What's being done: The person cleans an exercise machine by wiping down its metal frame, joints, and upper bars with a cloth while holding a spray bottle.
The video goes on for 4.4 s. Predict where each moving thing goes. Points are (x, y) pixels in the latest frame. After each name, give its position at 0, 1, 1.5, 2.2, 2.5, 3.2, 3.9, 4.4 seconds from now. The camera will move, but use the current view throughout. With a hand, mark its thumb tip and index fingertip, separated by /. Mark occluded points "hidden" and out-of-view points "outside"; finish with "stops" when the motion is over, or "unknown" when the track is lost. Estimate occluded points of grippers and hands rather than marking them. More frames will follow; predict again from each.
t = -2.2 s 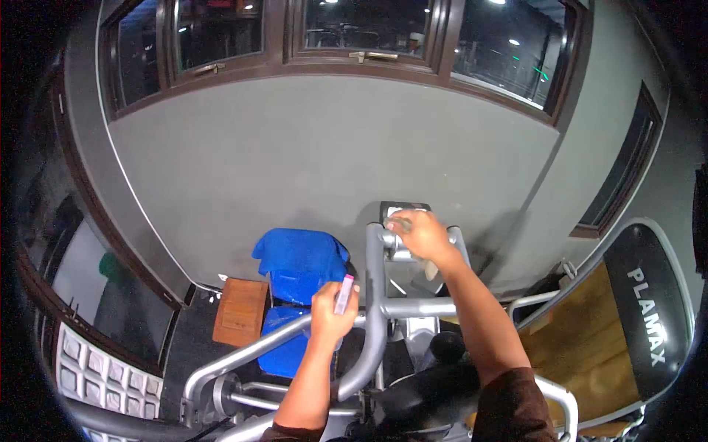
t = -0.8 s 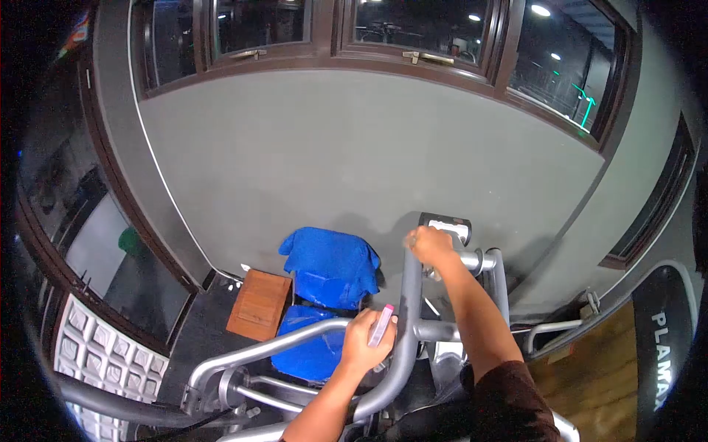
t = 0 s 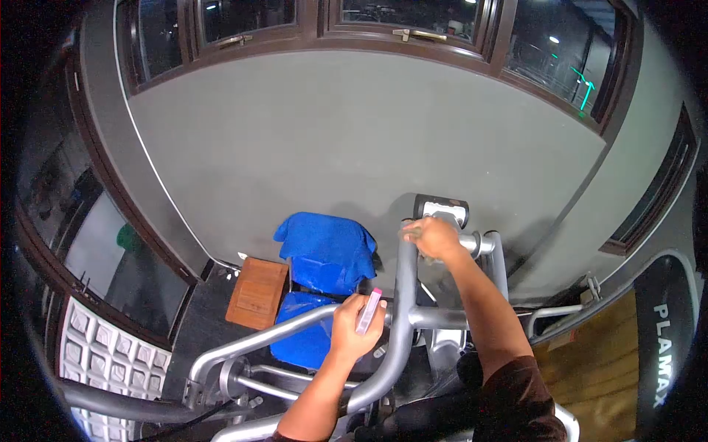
gray-beige cleaning cloth: (416, 232) (405, 233) (410, 236) (436, 280) (433, 259) (439, 282) (431, 258) (417, 247)
right hand: (406, 243)/(410, 234) (405, 241)/(405, 238) (406, 243)/(408, 234) (418, 274)/(413, 265) (414, 243)/(416, 233) (408, 277)/(401, 266) (415, 246)/(417, 238) (408, 253)/(404, 243)

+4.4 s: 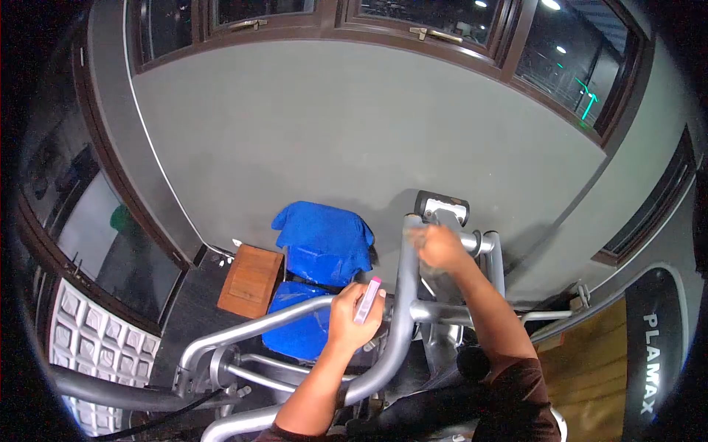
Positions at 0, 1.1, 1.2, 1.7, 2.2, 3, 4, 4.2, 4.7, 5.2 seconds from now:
gray-beige cleaning cloth: (421, 242) (431, 273) (430, 277) (434, 225) (430, 225) hidden (428, 226) (431, 232) (431, 243) (429, 246)
left hand: (382, 291)/(373, 303) (391, 295)/(384, 300) (393, 297)/(386, 302) (393, 299)/(386, 302) (392, 297)/(386, 299) (393, 301)/(387, 304) (393, 299)/(388, 300) (391, 300)/(386, 301) (391, 297)/(383, 302) (389, 296)/(380, 307)
right hand: (413, 247)/(408, 237) (433, 253)/(434, 249) (432, 259)/(434, 256) (429, 245)/(434, 232) (427, 242)/(430, 233) (428, 217)/(431, 217) (433, 242)/(433, 236) (431, 254)/(431, 254) (424, 262)/(427, 261) (423, 264)/(425, 262)

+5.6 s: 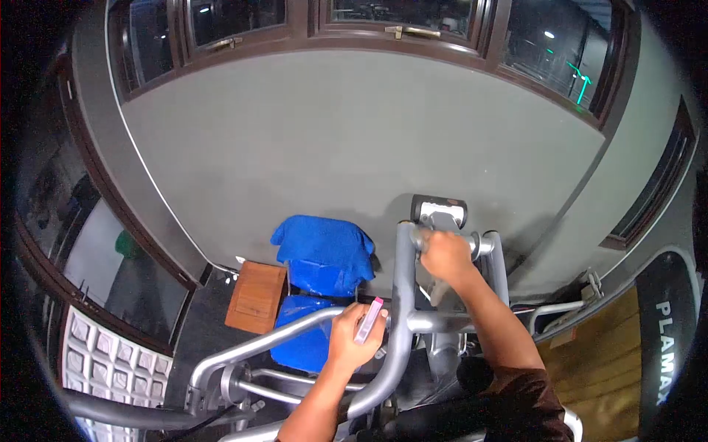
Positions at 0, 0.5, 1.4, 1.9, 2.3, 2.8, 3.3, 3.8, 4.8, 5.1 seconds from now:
small pink spray bottle: (368, 319) (368, 321) (365, 320) (372, 324) (377, 327) (387, 336) (388, 337) (385, 336) stops
gray-beige cleaning cloth: (426, 243) (422, 245) (436, 291) (427, 229) (426, 283) (503, 277) (468, 237) (468, 233) (439, 272) (456, 281)
left hand: (382, 315)/(377, 315) (382, 313)/(376, 322) (380, 310)/(370, 321) (388, 315)/(380, 320) (392, 323)/(383, 328) (401, 334)/(394, 336) (406, 331)/(394, 338) (401, 328)/(396, 328) (399, 328)/(394, 330) (400, 325)/(391, 331)
right hand: (429, 254)/(429, 242) (422, 264)/(424, 263) (436, 285)/(436, 282) (425, 252)/(424, 226) (431, 285)/(429, 276) (493, 248)/(491, 240) (463, 222)/(462, 206) (452, 249)/(459, 235) (432, 241)/(435, 233) (442, 258)/(441, 250)

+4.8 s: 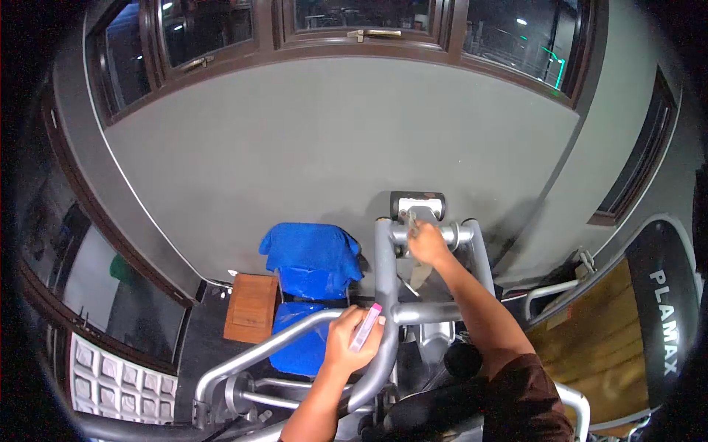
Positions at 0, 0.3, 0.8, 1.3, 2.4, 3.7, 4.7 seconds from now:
gray-beige cleaning cloth: (419, 264) (437, 271) (422, 249) (421, 242) (418, 266) (436, 257) (466, 215)
left hand: (379, 319)/(375, 322) (379, 317)/(372, 323) (375, 317)/(371, 319) (376, 317)/(370, 322) (374, 319)/(372, 317) (388, 321)/(381, 326) (392, 330)/(389, 324)
right hand: (409, 234)/(412, 226) (420, 250)/(419, 242) (410, 242)/(413, 231) (414, 261)/(418, 258) (419, 238)/(408, 243) (436, 237)/(432, 223) (464, 217)/(468, 210)

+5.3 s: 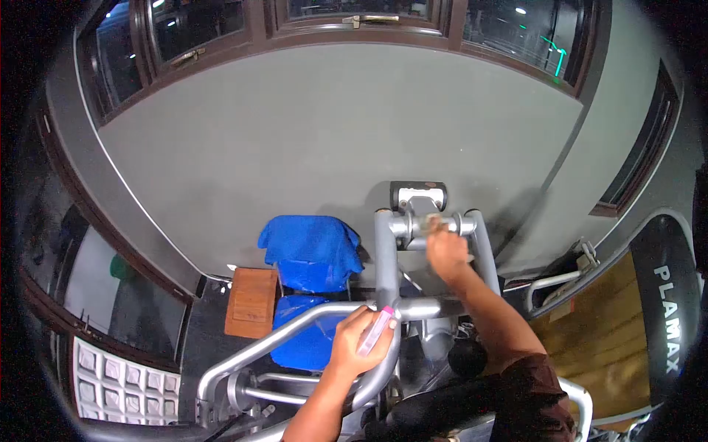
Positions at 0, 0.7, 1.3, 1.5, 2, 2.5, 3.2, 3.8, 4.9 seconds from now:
gray-beige cleaning cloth: (431, 227) (439, 222) (427, 227) (442, 226) (428, 244) (413, 262) (439, 225) (446, 233) (435, 271)
right hand: (437, 239)/(440, 215) (440, 236)/(444, 224) (431, 240)/(428, 230) (443, 243)/(442, 232) (435, 258)/(443, 255) (418, 235)/(408, 239) (429, 245)/(441, 222) (444, 249)/(450, 247) (432, 241)/(424, 244)

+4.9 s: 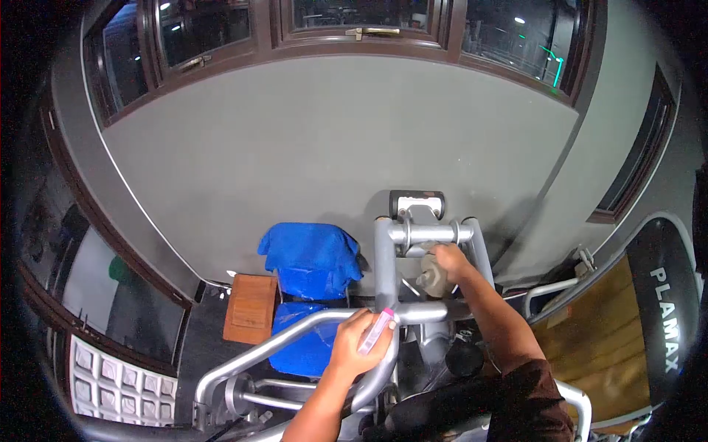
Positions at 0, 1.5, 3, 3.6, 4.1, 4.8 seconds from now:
gray-beige cleaning cloth: (433, 276) (421, 271) (429, 273) (435, 254) (413, 254) (424, 252)
right hand: (430, 248)/(422, 250) (436, 250)/(427, 249) (424, 261)/(426, 256) (431, 270)/(438, 248) (413, 270)/(409, 248) (424, 262)/(422, 247)

